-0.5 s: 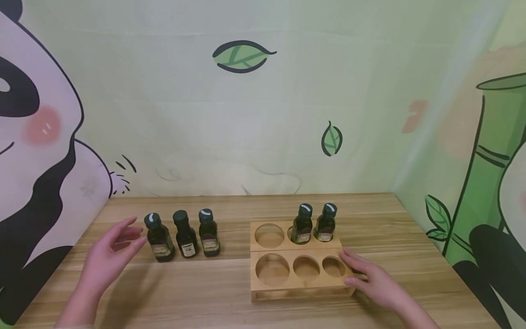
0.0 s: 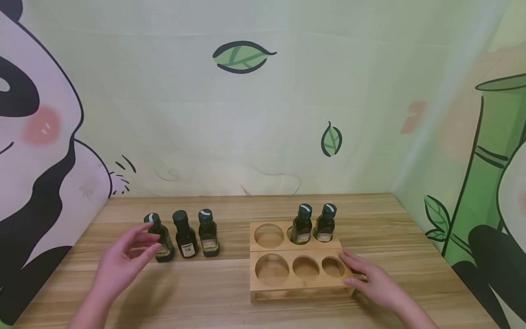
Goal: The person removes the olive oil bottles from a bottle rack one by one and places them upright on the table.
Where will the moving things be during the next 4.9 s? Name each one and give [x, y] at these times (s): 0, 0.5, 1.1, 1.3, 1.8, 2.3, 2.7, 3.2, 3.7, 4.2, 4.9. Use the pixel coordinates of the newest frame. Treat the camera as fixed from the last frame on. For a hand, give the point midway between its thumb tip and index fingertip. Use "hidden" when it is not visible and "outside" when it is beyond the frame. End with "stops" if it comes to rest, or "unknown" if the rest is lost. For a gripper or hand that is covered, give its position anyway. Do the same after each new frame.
left hand: [163, 229] [185, 236] [219, 240] [230, 239] [251, 229] [273, 219] [285, 211] [294, 205] [300, 207] stops

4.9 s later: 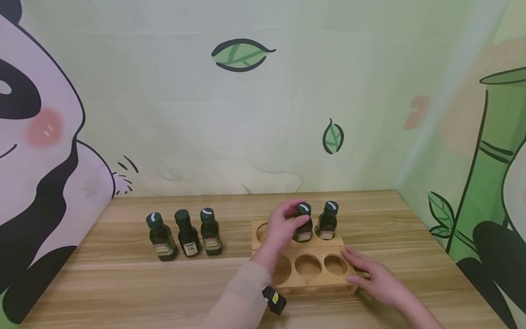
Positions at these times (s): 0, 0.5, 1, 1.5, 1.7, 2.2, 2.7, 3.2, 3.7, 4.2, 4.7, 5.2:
dark olive oil bottle: [303, 224] [303, 220] [300, 217] [293, 218] [289, 220] [276, 224] [255, 228] [234, 233] [219, 240] [209, 249] [205, 256] [204, 261]
left hand: [301, 205] [300, 200] [297, 197] [290, 197] [286, 198] [274, 202] [255, 206] [234, 210] [221, 216] [212, 223] [208, 230] [208, 235]

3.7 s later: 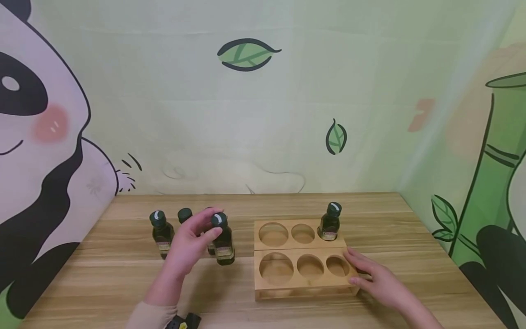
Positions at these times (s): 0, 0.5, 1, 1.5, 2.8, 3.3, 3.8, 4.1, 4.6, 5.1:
dark olive oil bottle: [223, 239] [213, 248] [209, 255] [208, 260] stops
left hand: [223, 215] [215, 222] [210, 230] [211, 234] [208, 236] [209, 234] [212, 225] [223, 221] [240, 216] [269, 217]

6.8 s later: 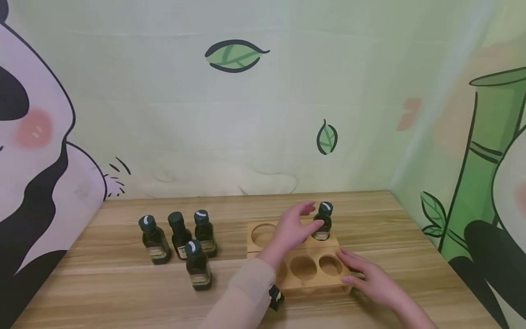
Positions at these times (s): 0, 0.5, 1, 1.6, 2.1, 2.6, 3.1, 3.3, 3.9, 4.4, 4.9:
dark olive oil bottle: [322, 222] [322, 222] [322, 222] [322, 223] [321, 219] [321, 216] [312, 220] [307, 225] [288, 238] [267, 249] [244, 258]
left hand: [313, 207] [318, 206] [321, 203] [319, 204] [317, 200] [315, 194] [306, 195] [302, 199] [283, 211] [264, 221] [243, 229]

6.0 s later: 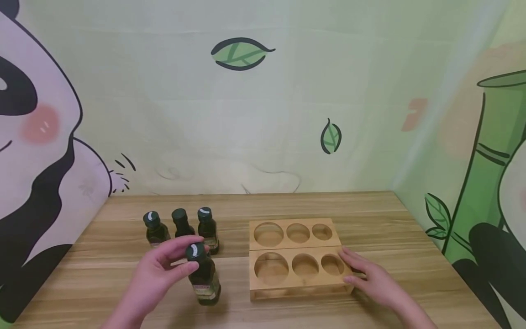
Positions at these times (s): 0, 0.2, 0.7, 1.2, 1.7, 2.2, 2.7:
dark olive oil bottle: [203, 275] [193, 276] [174, 274] [168, 270] [168, 265] [168, 262] hidden
left hand: [205, 243] [195, 244] [176, 242] [172, 242] [173, 239] [173, 237] unknown

